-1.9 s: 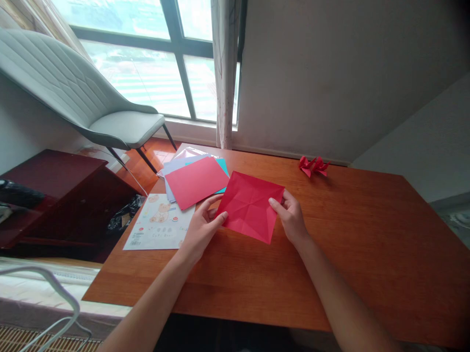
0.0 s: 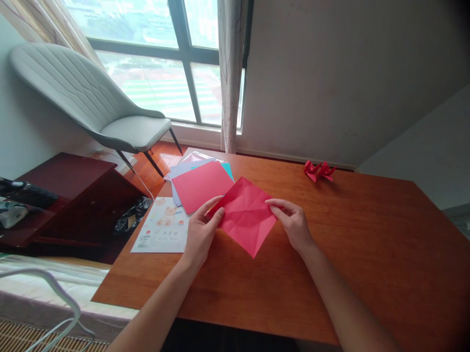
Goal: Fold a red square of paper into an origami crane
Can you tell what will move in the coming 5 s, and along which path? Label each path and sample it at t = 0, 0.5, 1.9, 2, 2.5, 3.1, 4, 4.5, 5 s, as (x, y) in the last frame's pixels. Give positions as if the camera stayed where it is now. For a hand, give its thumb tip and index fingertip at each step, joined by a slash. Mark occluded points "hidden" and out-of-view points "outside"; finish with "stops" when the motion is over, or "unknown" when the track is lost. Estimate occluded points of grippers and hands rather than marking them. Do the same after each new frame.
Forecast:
creased red origami paper square: (247, 214) (248, 212) (249, 228) (251, 227) (258, 227) (259, 209) stops
left hand: (226, 210)/(222, 198) (233, 216)/(232, 208) (236, 219)/(234, 211) (234, 218)/(234, 216) (251, 221)/(254, 219) (243, 214)/(247, 213) (241, 212)/(245, 211) stops
right hand: (271, 207)/(266, 202) (268, 208)/(265, 201) (259, 222)/(253, 221) (260, 221)/(255, 221) (259, 221)/(256, 221) (274, 204)/(278, 188) (281, 198)/(280, 194) (285, 196)/(285, 192) (294, 195)/(291, 190)

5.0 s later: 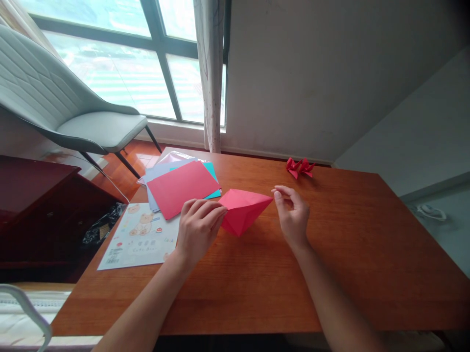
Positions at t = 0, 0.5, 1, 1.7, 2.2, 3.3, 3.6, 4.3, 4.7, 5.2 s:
creased red origami paper square: (242, 209) (242, 223) (238, 217) (235, 222) (241, 222) (247, 214) (245, 216) (258, 244) (260, 245) (260, 247)
left hand: (223, 213)/(226, 212) (232, 217)/(235, 218) (224, 212)/(226, 215) (229, 217)/(231, 219) (229, 216)/(229, 217) (222, 210)/(220, 203) (224, 210)/(221, 205) (242, 222)/(237, 216) (239, 222)/(239, 221) (240, 222)/(240, 225)
right hand: (276, 194)/(274, 189) (250, 216)/(246, 219) (265, 207)/(260, 208) (247, 218)/(244, 222) (253, 214)/(250, 218) (266, 208)/(261, 209) (264, 210)/(260, 210) (244, 221)/(242, 222) stops

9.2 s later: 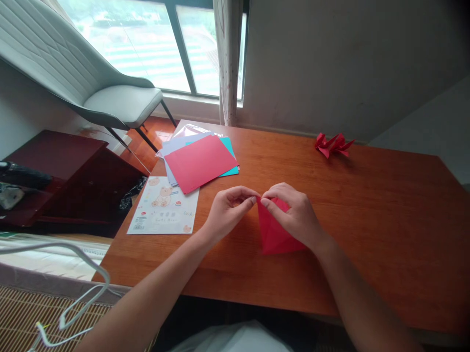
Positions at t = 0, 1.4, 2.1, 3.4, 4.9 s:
right hand: (264, 201)/(263, 204) (263, 204)/(254, 200) (263, 204)/(251, 201) (266, 201)/(264, 206) (266, 200)/(265, 205)

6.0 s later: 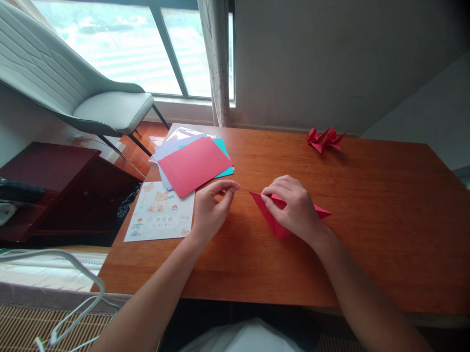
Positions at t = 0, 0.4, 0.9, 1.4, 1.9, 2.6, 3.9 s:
creased red origami paper square: (281, 216) (277, 216) (287, 215) (274, 210) (254, 178) (251, 190) (257, 186)
left hand: (237, 188)/(242, 189) (252, 199)/(255, 201) (238, 188)/(239, 189) (245, 196)/(249, 198) (216, 179)/(214, 178) (230, 188)/(231, 180) (240, 187)/(230, 169)
right hand: (265, 197)/(263, 201) (259, 200)/(257, 203) (271, 191)/(268, 197) (266, 198)/(262, 201) (307, 167)/(303, 168) (272, 180)/(272, 174) (273, 179)/(279, 163)

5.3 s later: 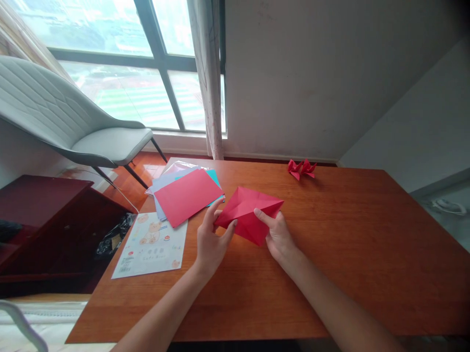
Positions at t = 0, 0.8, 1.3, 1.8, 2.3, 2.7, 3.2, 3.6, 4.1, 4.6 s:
creased red origami paper square: (249, 213) (250, 210) (243, 211) (243, 212) (245, 215) (242, 215) (240, 219) (239, 222) (239, 217) (244, 221)
left hand: (236, 221)/(223, 200) (233, 218)/(222, 198) (227, 213)/(218, 200) (233, 218)/(227, 200) (234, 221)/(232, 204) (228, 217)/(225, 203) (229, 219)/(228, 205) (229, 220)/(230, 208) stops
right hand: (256, 209)/(258, 202) (257, 208)/(263, 205) (260, 211)/(261, 196) (255, 215)/(256, 195) (253, 215)/(270, 191) (252, 217)/(253, 196) (248, 231)/(249, 199) (247, 228)/(247, 199) (254, 220)/(253, 196) (257, 210)/(259, 199)

